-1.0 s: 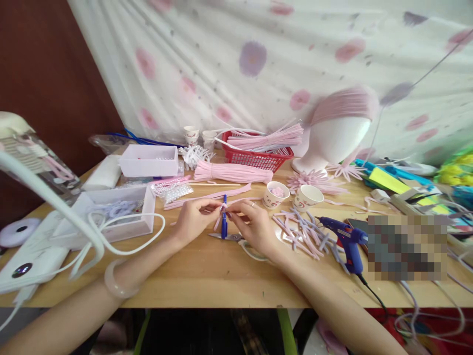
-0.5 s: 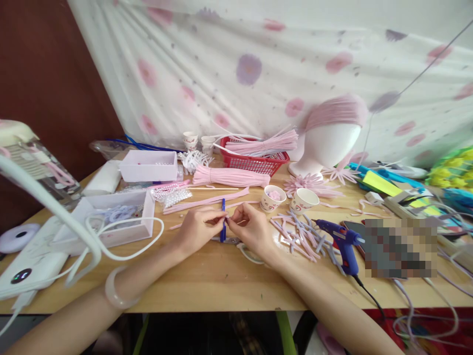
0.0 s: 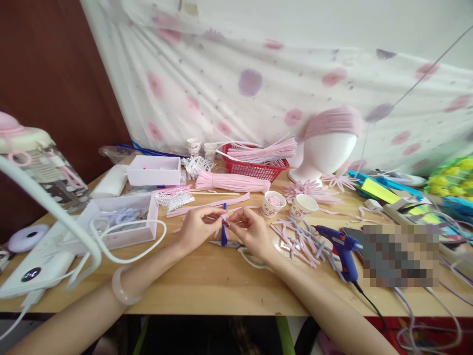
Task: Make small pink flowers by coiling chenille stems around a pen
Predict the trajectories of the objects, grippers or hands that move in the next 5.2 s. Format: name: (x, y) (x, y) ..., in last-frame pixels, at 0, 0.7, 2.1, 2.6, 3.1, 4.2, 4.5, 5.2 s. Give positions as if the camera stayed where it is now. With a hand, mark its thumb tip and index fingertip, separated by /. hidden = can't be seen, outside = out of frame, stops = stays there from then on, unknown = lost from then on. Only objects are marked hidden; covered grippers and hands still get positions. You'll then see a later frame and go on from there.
pink chenille stem flower: (224, 220) (225, 221) (230, 231) (231, 227) (227, 233) (220, 221) (213, 217) (222, 223)
left hand: (223, 218)/(227, 213) (227, 222)/(227, 219) (230, 238)/(228, 233) (232, 237)/(228, 235) (222, 231)/(226, 231) (222, 210)/(213, 219) (217, 211)/(207, 218) (225, 218)/(214, 224)
right hand: (227, 222)/(232, 223) (231, 223)/(238, 228) (230, 224)/(235, 230) (234, 217)/(239, 225) (233, 223)/(241, 246) (227, 231)/(233, 245) (234, 223)/(236, 231) (231, 227)/(234, 237)

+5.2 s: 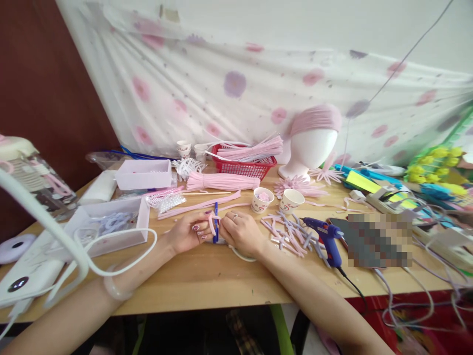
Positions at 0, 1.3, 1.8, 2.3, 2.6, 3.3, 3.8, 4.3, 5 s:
left hand: (214, 215)/(203, 222) (219, 219)/(219, 223) (212, 213)/(212, 218) (214, 217)/(216, 217) (216, 218)/(216, 218) (215, 218)/(215, 221) (214, 213)/(214, 222) (212, 219)/(218, 218) (217, 219)/(215, 226)
right hand: (220, 224)/(224, 233) (217, 224)/(217, 226) (219, 225)/(214, 223) (222, 220)/(218, 223) (221, 221)/(217, 224) (220, 222)/(221, 231) (219, 224)/(224, 232) (222, 218)/(224, 227) (221, 227)/(225, 233)

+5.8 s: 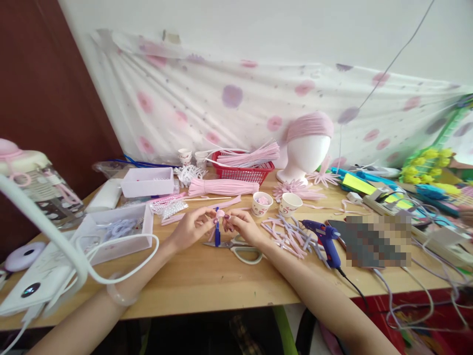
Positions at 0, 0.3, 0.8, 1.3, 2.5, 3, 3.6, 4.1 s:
left hand: (218, 220)/(220, 216) (218, 221)/(217, 217) (214, 222)/(219, 219) (214, 218)/(220, 217) (215, 225)/(214, 227) (216, 225)/(217, 234) (217, 228)/(218, 227) (215, 228)/(214, 231)
right hand: (226, 220)/(227, 228) (225, 222)/(221, 222) (219, 223)/(214, 225) (224, 222)/(221, 229) (222, 227)/(225, 235) stops

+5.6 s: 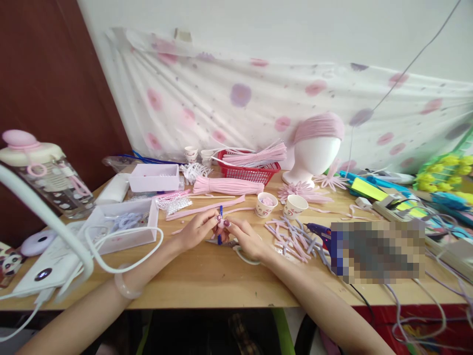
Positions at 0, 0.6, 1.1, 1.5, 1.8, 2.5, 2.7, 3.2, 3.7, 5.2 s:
left hand: (222, 217)/(219, 230) (219, 220)/(215, 232) (221, 218)/(218, 229) (224, 223)/(221, 231) (220, 222)/(219, 231) (220, 225)/(218, 229) (223, 228)/(219, 231) (224, 225)/(221, 236) (224, 220)/(225, 230) (221, 217)/(220, 227)
right hand: (225, 222)/(223, 236) (223, 223)/(222, 236) (225, 224)/(227, 234) (226, 227)/(226, 234) (226, 228)/(227, 236) (223, 224)/(217, 225) (223, 218)/(222, 226) (229, 216)/(230, 228) (230, 217)/(228, 212) (224, 223)/(218, 215)

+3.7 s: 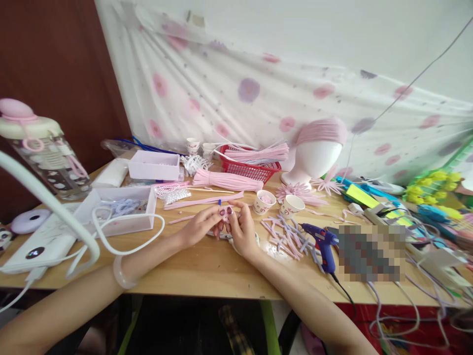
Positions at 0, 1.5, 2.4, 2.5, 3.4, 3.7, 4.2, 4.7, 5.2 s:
blue pen: (220, 209) (219, 219) (220, 218) (220, 219) (220, 220) (221, 218) (220, 217) (220, 218) (221, 207)
left hand: (224, 213)/(223, 223) (221, 209)/(219, 219) (226, 211)/(222, 217) (227, 213)/(223, 217) (223, 213)/(219, 214) (220, 215)/(221, 218) (219, 217)/(220, 218) (218, 219)/(216, 225) (223, 219)/(223, 224)
right hand: (230, 211)/(228, 206) (224, 216)/(218, 208) (225, 217)/(219, 201) (226, 216)/(221, 200) (227, 212)/(223, 206) (226, 211)/(226, 212) (226, 208)/(226, 209) (227, 212)/(223, 207) (229, 211)/(226, 203)

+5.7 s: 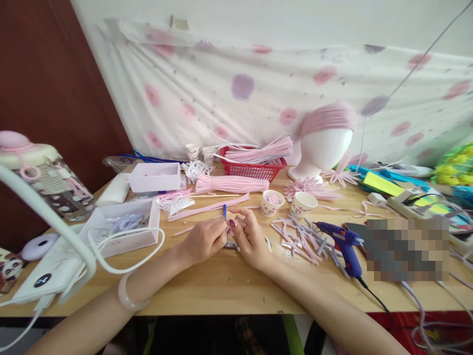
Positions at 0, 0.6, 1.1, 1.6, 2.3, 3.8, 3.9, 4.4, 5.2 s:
blue pen: (225, 214) (225, 215) (224, 221) (224, 216) (224, 217) (224, 226) stops
left hand: (225, 230)/(224, 240) (230, 225)/(224, 238) (229, 221)/(228, 232) (230, 219)/(228, 230) (228, 220)/(225, 231) (230, 224)/(226, 228) (230, 225)/(225, 230) (227, 227)/(224, 232) (223, 224)/(227, 222)

